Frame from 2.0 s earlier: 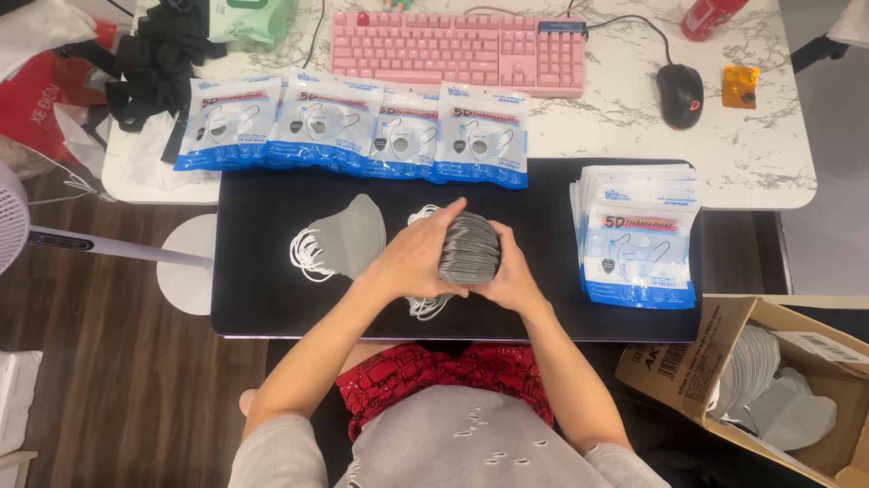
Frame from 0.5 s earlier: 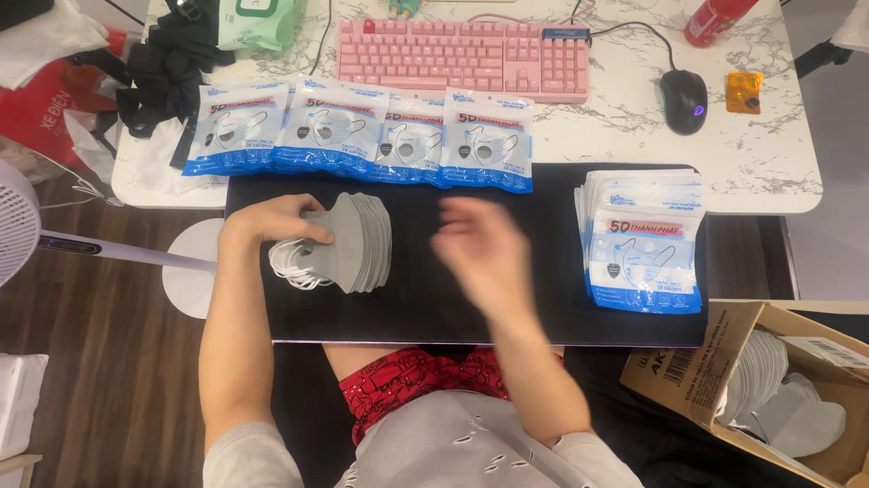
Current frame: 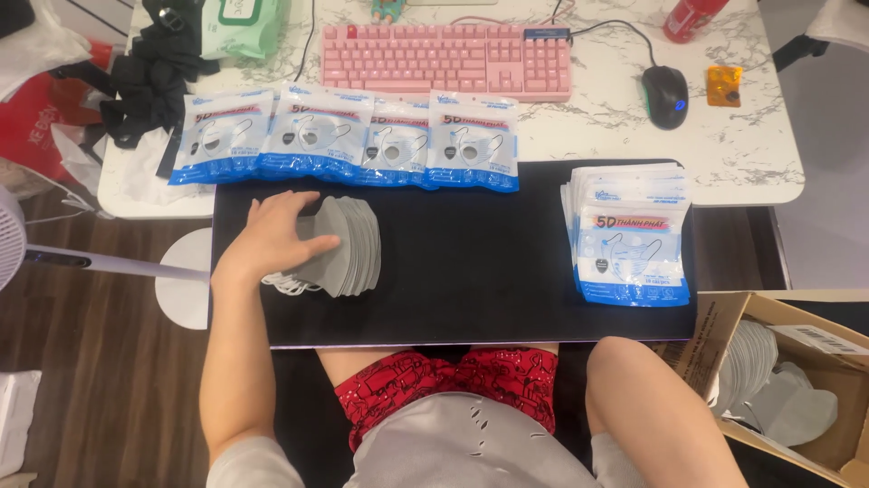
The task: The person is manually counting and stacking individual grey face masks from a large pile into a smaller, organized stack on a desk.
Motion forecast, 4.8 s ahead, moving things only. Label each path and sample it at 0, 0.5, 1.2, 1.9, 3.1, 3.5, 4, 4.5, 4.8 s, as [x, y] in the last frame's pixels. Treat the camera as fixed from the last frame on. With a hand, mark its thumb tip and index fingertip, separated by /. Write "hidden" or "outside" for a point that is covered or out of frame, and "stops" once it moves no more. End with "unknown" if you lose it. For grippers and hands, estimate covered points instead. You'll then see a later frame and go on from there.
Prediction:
grey face mask: [326, 247] [326, 247] [314, 247] [470, 257] stops
grey face mask: hidden hidden hidden [322, 250] [322, 250] [328, 250] [327, 248] [316, 245] [402, 266]
left hand: [340, 243]/[316, 198] [336, 237]/[318, 205] [303, 225]/[295, 220] [473, 238]/[467, 227] [310, 225]/[319, 202] [322, 227]/[319, 212] [318, 219]/[320, 211] [293, 212]/[288, 219] [383, 239]/[386, 228]

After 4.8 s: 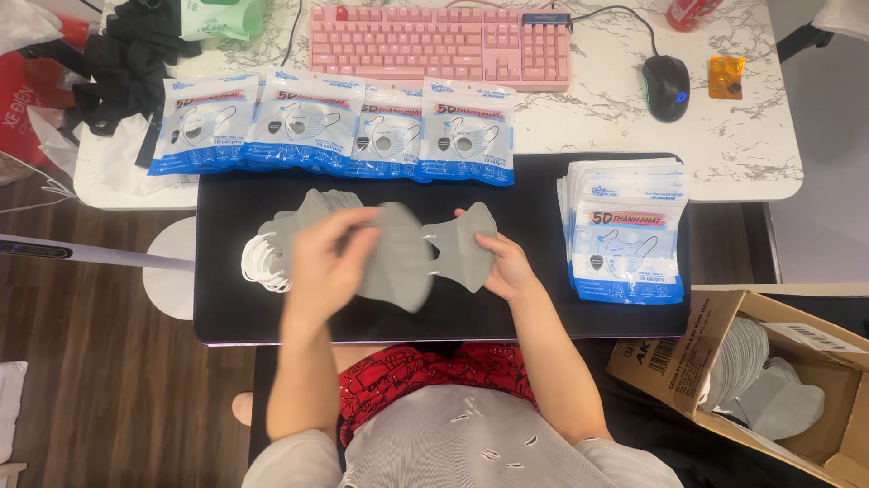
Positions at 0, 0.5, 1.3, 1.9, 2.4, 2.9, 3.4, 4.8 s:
grey face mask: [395, 256] [467, 248] [465, 249] [461, 248] [459, 247] [460, 247] [460, 248] hidden
grey face mask: hidden [310, 239] [310, 239] [310, 239] [315, 235] [313, 236] [326, 226] [463, 247]
left hand: [375, 228]/[379, 216] [461, 224]/[457, 215] [455, 224]/[455, 216] [294, 206]/[305, 193] [299, 206]/[301, 200] [300, 214]/[296, 203] [305, 207]/[301, 204] [447, 226]/[444, 213]
right hand: [472, 234]/[455, 211] [480, 231]/[460, 223] [466, 245]/[455, 229] [465, 242]/[456, 224] stops

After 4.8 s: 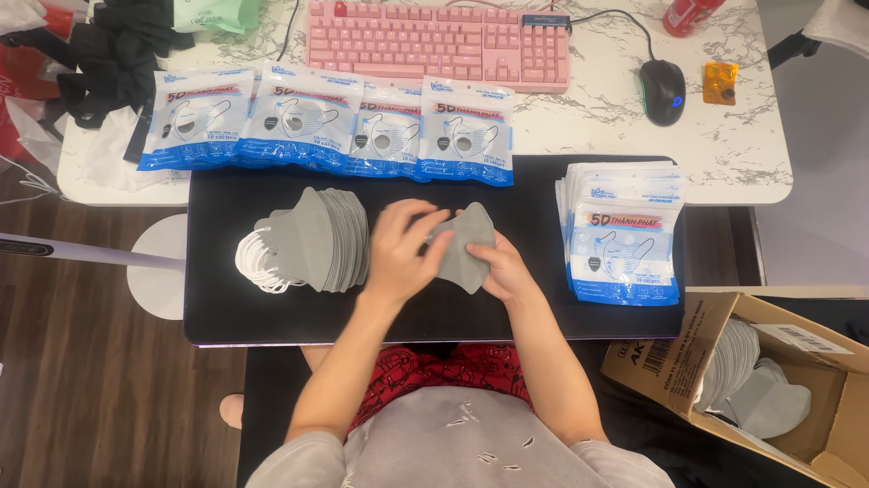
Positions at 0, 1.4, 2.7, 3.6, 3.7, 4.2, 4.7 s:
grey face mask: [301, 239] [308, 237] [466, 248] [460, 247] stops
left hand: [449, 227]/[446, 214] [306, 215]/[292, 200] [461, 220]/[460, 212] [363, 207]/[368, 196] [315, 203]/[322, 196] [305, 204]/[300, 194] [302, 202]/[299, 196]

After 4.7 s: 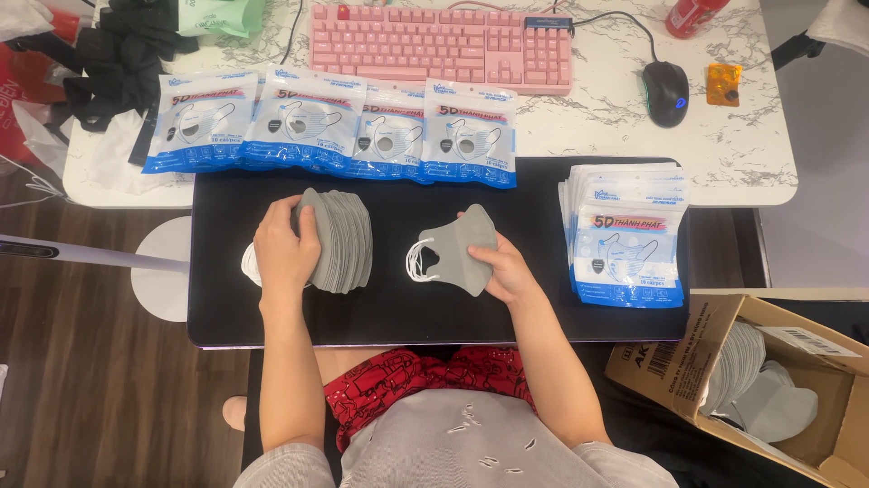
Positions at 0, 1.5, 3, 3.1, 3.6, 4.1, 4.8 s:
grey face mask: [314, 239] [473, 250] [463, 249] [464, 249] [464, 248] [463, 248] hidden
grey face mask: hidden [311, 241] [311, 241] [317, 240] [313, 239] [318, 231] [469, 253]
left hand: [305, 206]/[302, 199] [461, 223]/[461, 217] [308, 204]/[307, 192] [310, 204]/[302, 193] [303, 207]/[296, 205] [283, 206]/[282, 208] [462, 224]/[460, 218]
right hand: [465, 246]/[461, 223] [500, 217]/[468, 219] [464, 245]/[461, 224] [465, 246]/[461, 224] [464, 246]/[462, 224] [465, 246]/[462, 223] [491, 224]/[467, 223]

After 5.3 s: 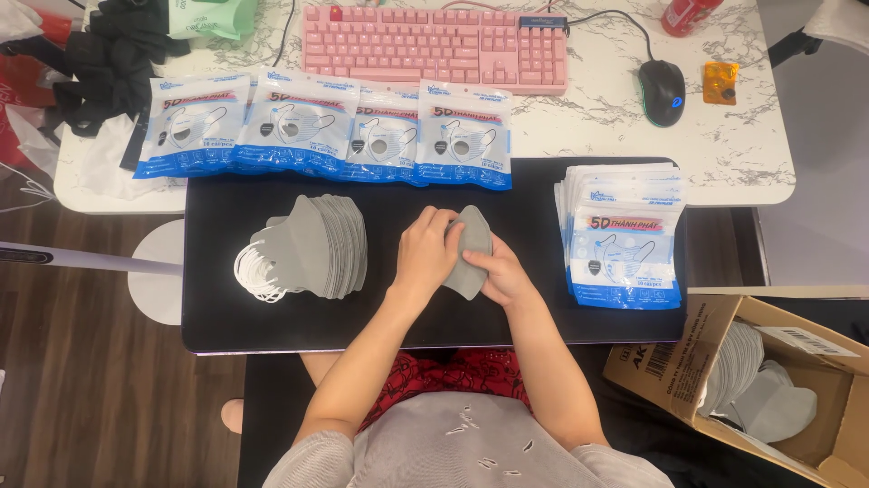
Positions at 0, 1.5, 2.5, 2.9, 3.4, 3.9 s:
grey face mask: [299, 247] [309, 243] [399, 258] [446, 256] [458, 256] [466, 256]
left hand: [459, 225]/[455, 219] [297, 206]/[289, 207] [376, 235]/[376, 223] [435, 233]/[435, 222] [450, 235]/[451, 226] [456, 231]/[454, 223]

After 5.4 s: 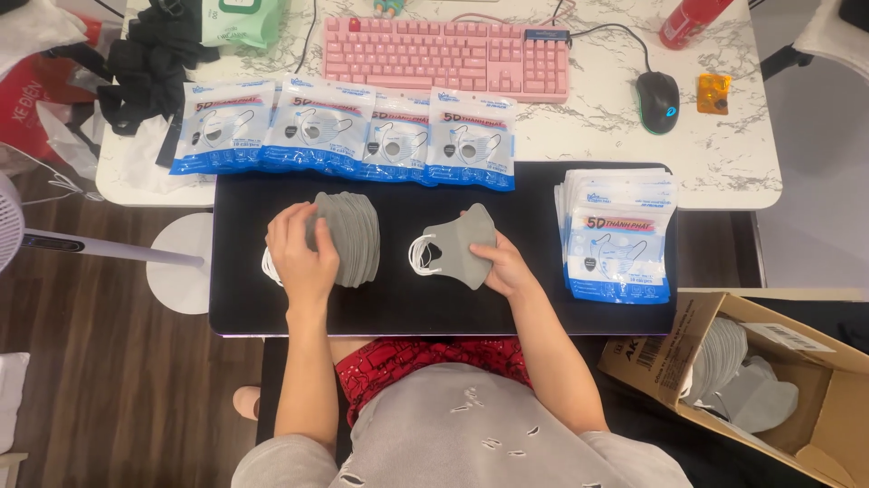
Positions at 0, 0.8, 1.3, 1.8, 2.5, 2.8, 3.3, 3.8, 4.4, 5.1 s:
grey face mask: [324, 239] [320, 234] [334, 226] [471, 242] [471, 242] [463, 242] [462, 243] [463, 243] [462, 242] hidden
grey face mask: hidden hidden hidden [321, 233] [321, 233] [321, 233] [321, 233] [326, 233] [327, 229] [469, 244]
left hand: [318, 217]/[317, 209] [321, 218]/[306, 201] [324, 215]/[323, 214] [463, 220]/[460, 213] [459, 219]/[450, 205] [356, 202]/[353, 196] [320, 212]/[318, 201] [319, 212]/[313, 207] [307, 214]/[304, 217] [463, 221]/[462, 212]

